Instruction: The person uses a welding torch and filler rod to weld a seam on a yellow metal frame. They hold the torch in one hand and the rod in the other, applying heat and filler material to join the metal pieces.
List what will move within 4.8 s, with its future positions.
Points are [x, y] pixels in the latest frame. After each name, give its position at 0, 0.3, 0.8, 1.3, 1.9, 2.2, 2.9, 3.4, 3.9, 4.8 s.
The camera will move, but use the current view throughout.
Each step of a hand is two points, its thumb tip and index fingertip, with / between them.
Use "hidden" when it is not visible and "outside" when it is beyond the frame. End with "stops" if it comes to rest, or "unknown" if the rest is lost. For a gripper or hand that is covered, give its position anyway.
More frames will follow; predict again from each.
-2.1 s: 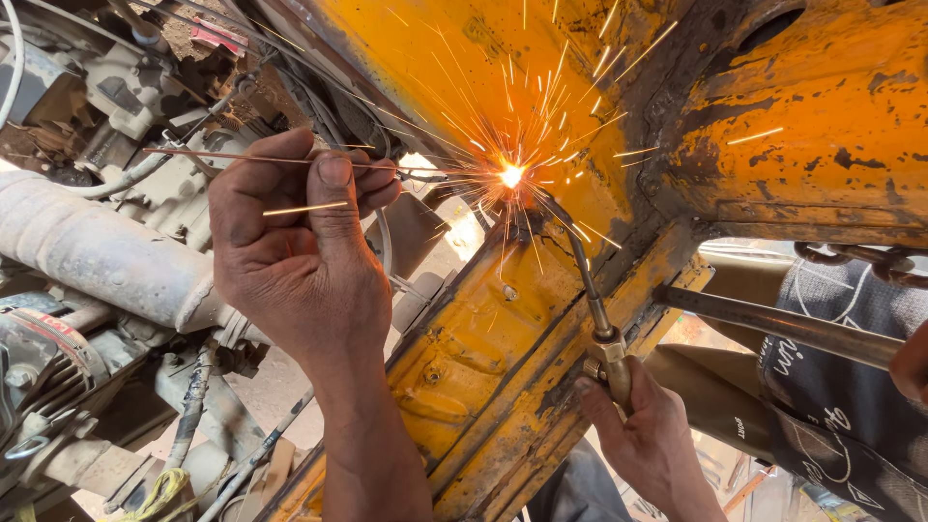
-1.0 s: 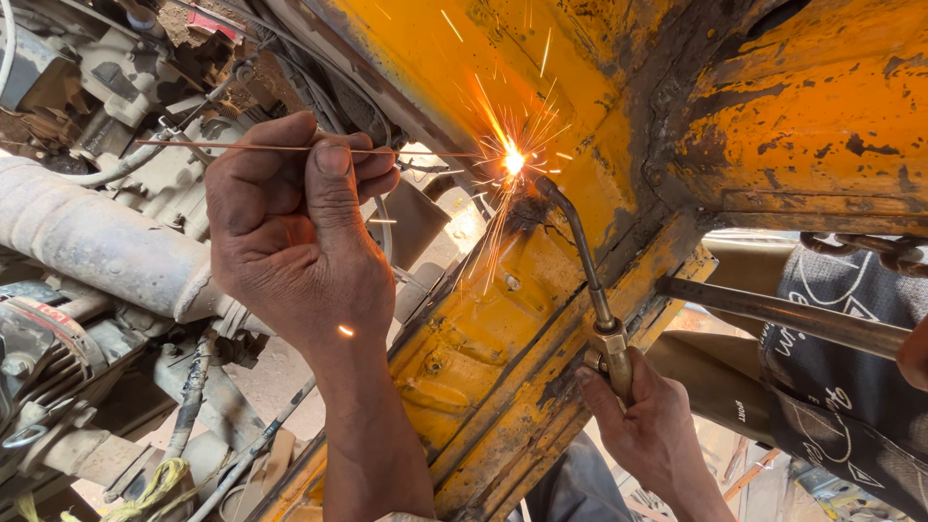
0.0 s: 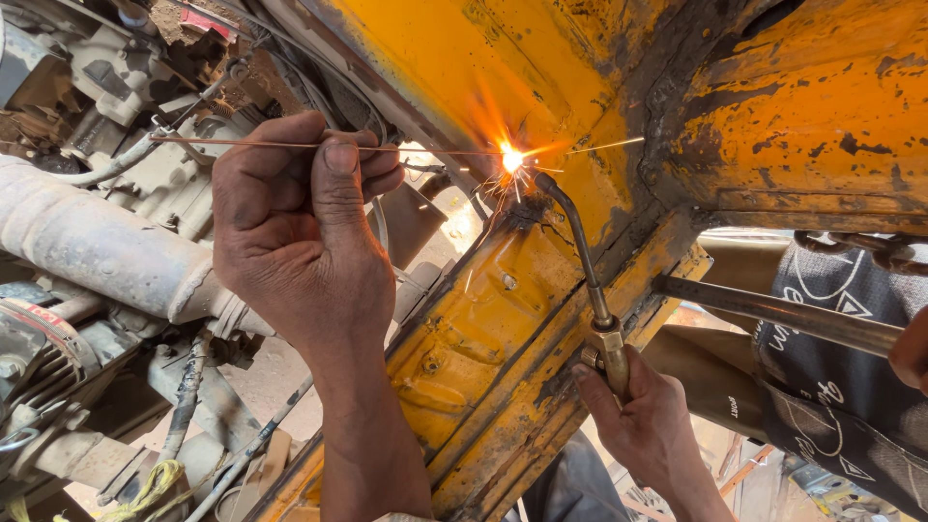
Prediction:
left hand: [338, 143]/[325, 139] [340, 144]/[327, 140] [339, 143]/[326, 139] [341, 144]/[324, 138] [347, 144]/[334, 141] [346, 146]/[335, 139] [347, 149]/[339, 144] stops
right hand: [580, 373]/[596, 374] [582, 372]/[593, 369] [585, 366]/[601, 357] [586, 364]/[598, 356] [584, 361]/[595, 356] [583, 363]/[595, 357] [581, 363]/[592, 357] stops

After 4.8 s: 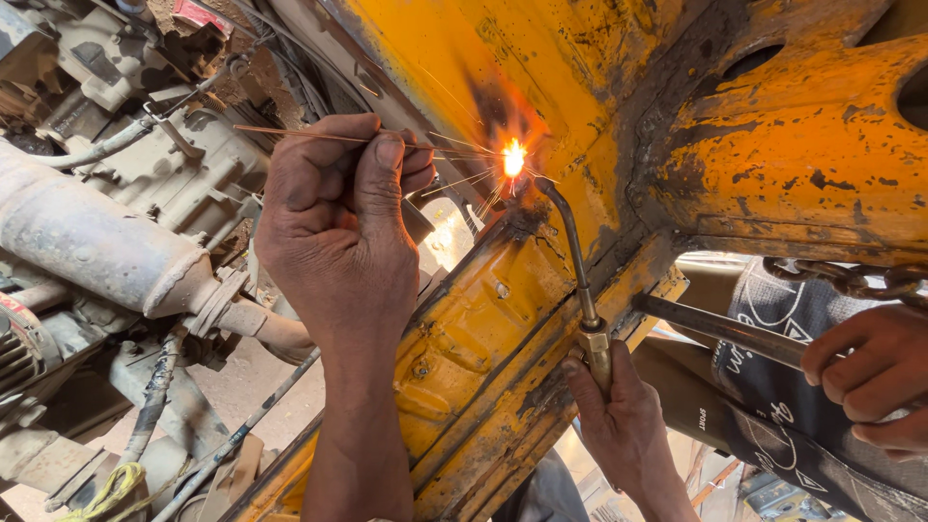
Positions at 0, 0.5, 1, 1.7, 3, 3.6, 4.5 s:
brass gas welding torch: [592, 328] [591, 326] [589, 326] [590, 323] [588, 319] [637, 329] [586, 322]
thin copper-colored filler rod: [368, 141] [370, 140] [371, 141] [374, 146] [378, 146] [395, 148] [399, 154]
left hand: [391, 142]/[379, 138] [395, 143]/[386, 141] [396, 145]/[386, 139] [397, 147]/[386, 134] [397, 148]/[387, 136] [404, 147]/[390, 135] [395, 154]/[382, 159]
right hand: [570, 368]/[579, 363] [569, 366]/[581, 366] [568, 365]/[580, 367] [571, 364]/[580, 366] [567, 361]/[579, 364] [601, 362]/[606, 335] [562, 362]/[571, 368]

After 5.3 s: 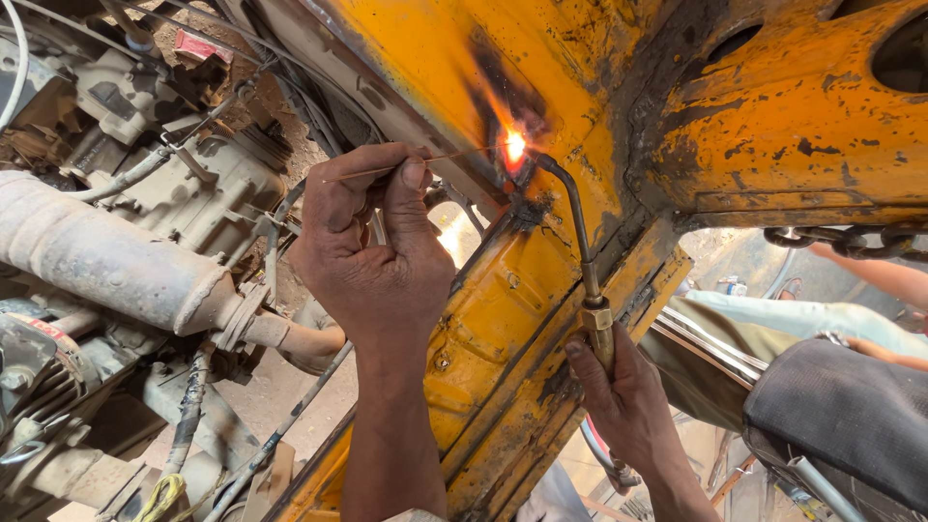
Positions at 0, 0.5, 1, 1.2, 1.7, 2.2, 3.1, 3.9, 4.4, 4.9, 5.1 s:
thin copper-colored filler rod: [409, 162] [413, 162] [415, 164] [418, 160] [418, 157] [420, 159] [426, 154] [427, 154] [431, 155] [431, 149] [413, 150]
left hand: [408, 163]/[407, 166] [409, 163]/[405, 159] [409, 161]/[405, 157] [409, 159]/[405, 160] [418, 159]/[408, 151] [425, 160]/[409, 149] [427, 159]/[414, 150] [432, 160]/[419, 150] [436, 159]/[421, 150] [422, 161]/[412, 150] [403, 160]/[398, 156]

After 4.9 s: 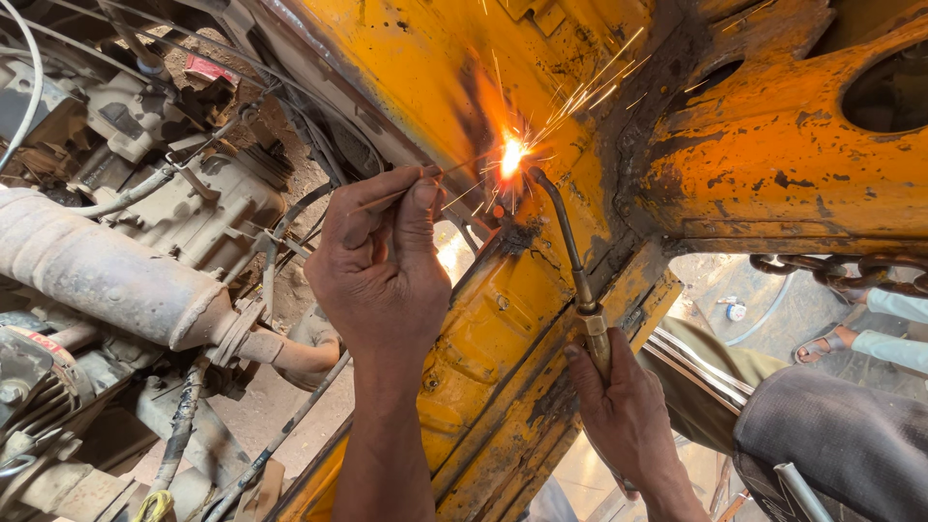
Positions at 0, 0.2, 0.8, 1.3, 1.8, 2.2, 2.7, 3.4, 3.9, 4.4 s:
left hand: [424, 188]/[415, 178] [406, 187]/[401, 183] [417, 185]/[417, 199] [437, 191]/[435, 199] [436, 191]/[433, 201] [433, 192]/[430, 198] [436, 193]/[438, 203] [439, 193]/[441, 203] stops
right hand: [572, 353]/[590, 374] [573, 351]/[589, 371] [579, 350]/[586, 360] [583, 362]/[575, 367] [586, 355]/[577, 357] [583, 354]/[577, 365] [584, 352]/[577, 362] stops

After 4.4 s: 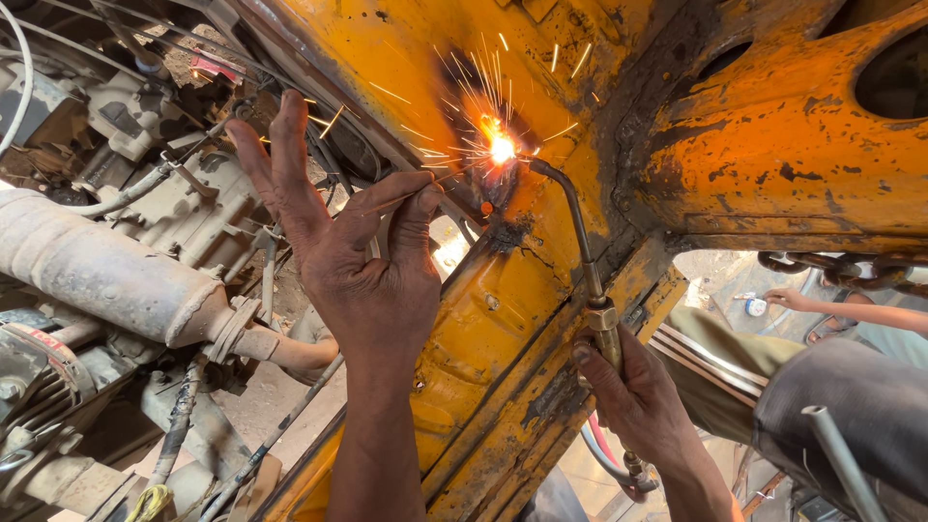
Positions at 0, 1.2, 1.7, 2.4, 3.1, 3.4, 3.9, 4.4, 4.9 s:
brass gas welding torch: [599, 306] [603, 309] [675, 340] [613, 304] [631, 308] [693, 380] [631, 397] [589, 385] [593, 380]
thin copper-colored filler rod: [435, 183] [434, 185] [327, 179] [396, 193] [359, 199] [206, 242] [339, 290] [339, 287] [338, 280]
left hand: [436, 191]/[436, 197] [437, 194]/[438, 197] [325, 194]/[291, 184] [354, 244]/[297, 256] [281, 258]/[193, 260] [199, 246]/[137, 231] [321, 311]/[303, 300] [314, 300]/[304, 290] [321, 297]/[312, 285]
right hand: [587, 350]/[577, 356] [588, 353]/[581, 358] [634, 373]/[622, 353] [602, 345]/[603, 336] [610, 353]/[606, 343] [649, 412]/[648, 391] [594, 446]/[626, 438] [557, 435]/[586, 434] [555, 426]/[587, 432]

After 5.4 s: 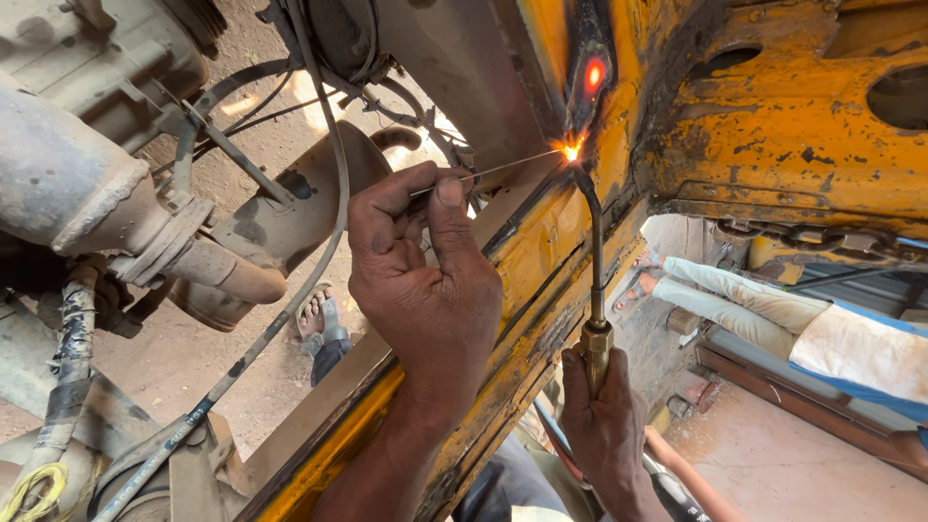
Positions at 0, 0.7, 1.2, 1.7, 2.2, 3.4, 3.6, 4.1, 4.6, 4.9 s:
brass gas welding torch: [597, 328] [596, 330] [595, 334] [587, 342] [577, 345] stops
thin copper-colored filler rod: [486, 173] [493, 179] [497, 178] [511, 187] [530, 190] stops
left hand: [454, 188]/[431, 173] [462, 195]/[442, 179] [469, 195]/[451, 180] [481, 198]/[466, 191] [494, 202]/[474, 191] [500, 206]/[483, 195] [499, 205]/[482, 194] [501, 204]/[486, 194] stops
right hand: [571, 359]/[590, 372] [569, 360]/[587, 373] [569, 363]/[588, 377] [562, 369]/[581, 379] [560, 377]/[580, 377] [562, 378]/[578, 376] [560, 376]/[576, 380] stops

